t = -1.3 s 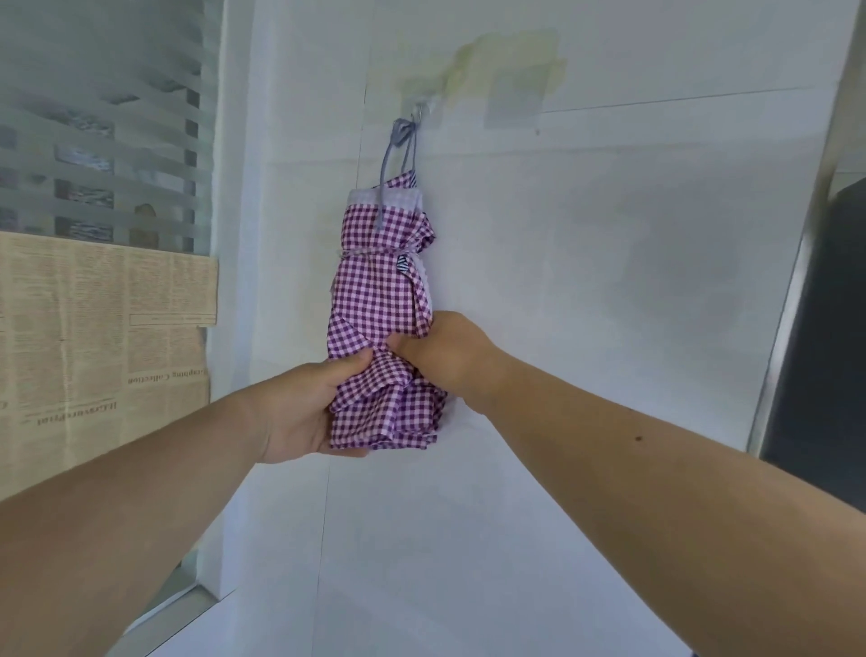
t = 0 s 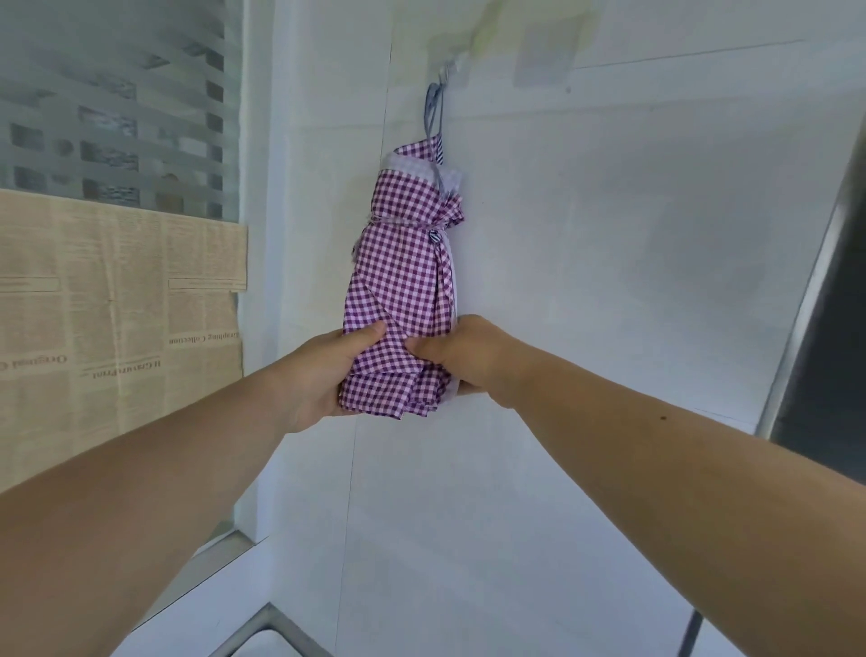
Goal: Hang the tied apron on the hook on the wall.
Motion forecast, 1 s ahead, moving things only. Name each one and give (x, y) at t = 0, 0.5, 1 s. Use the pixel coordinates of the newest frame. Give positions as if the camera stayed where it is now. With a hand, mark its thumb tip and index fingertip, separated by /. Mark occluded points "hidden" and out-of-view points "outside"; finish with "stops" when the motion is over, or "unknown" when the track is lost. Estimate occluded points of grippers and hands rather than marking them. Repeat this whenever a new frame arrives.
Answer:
left hand: (390, 322)/(394, 342) (373, 346)/(380, 347) (379, 341)/(371, 350)
right hand: (401, 340)/(414, 340) (407, 367)/(423, 367) (420, 374)/(449, 361)

